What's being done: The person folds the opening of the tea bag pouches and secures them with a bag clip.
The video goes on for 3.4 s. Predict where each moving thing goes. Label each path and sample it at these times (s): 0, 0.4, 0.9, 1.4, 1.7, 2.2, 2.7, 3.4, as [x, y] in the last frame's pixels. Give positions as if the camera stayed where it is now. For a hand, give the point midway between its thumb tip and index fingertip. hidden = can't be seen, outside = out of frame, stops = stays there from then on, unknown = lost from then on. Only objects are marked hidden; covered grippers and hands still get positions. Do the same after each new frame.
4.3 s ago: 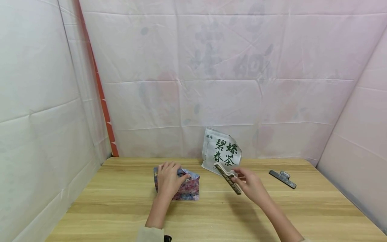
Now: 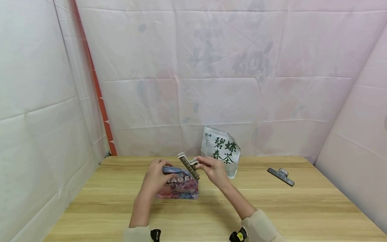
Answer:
colorful CHAGEE tea pouch: [177, 184] [178, 184] [177, 184] [176, 183] [176, 183] [168, 182] [162, 180] [165, 182]
white and gold bag clip: [189, 166] [184, 169] [179, 169] [183, 168] [176, 168] stops
left hand: [179, 173] [175, 174] [174, 174] [171, 172] [168, 172] [155, 170] [149, 169] [158, 155]
right hand: [201, 165] [192, 167] [189, 168] [195, 173] [194, 180] [186, 179] [180, 178] [203, 170]

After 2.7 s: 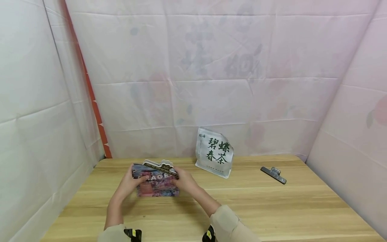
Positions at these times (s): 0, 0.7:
left hand: [144, 171] [152, 157]
right hand: [175, 178] [197, 170]

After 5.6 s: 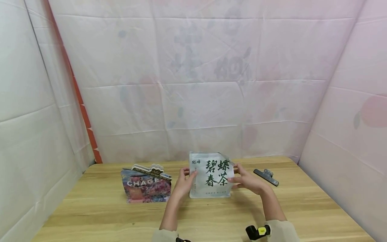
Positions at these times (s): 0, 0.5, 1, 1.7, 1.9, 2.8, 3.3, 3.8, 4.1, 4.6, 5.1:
left hand: [200, 171] [200, 173] [199, 171] [206, 153] [217, 152] [229, 159] stops
right hand: [236, 175] [236, 178] [236, 172] [236, 160] [234, 161] [228, 165] [227, 165] [231, 167] [231, 166] [231, 166] [236, 171]

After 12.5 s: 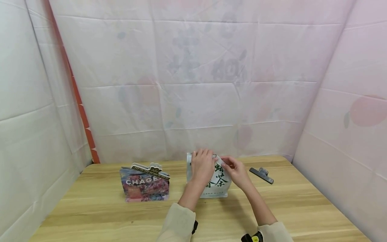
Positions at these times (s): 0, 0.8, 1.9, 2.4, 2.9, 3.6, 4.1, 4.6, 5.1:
black bag clip: [262, 175] [262, 175] [262, 175] [261, 174] [261, 174] [260, 173] [256, 171] [252, 169] [248, 167]
right hand: [228, 163] [227, 163] [262, 160] [271, 175] [272, 171] [269, 171] [265, 169] [261, 168] [258, 166]

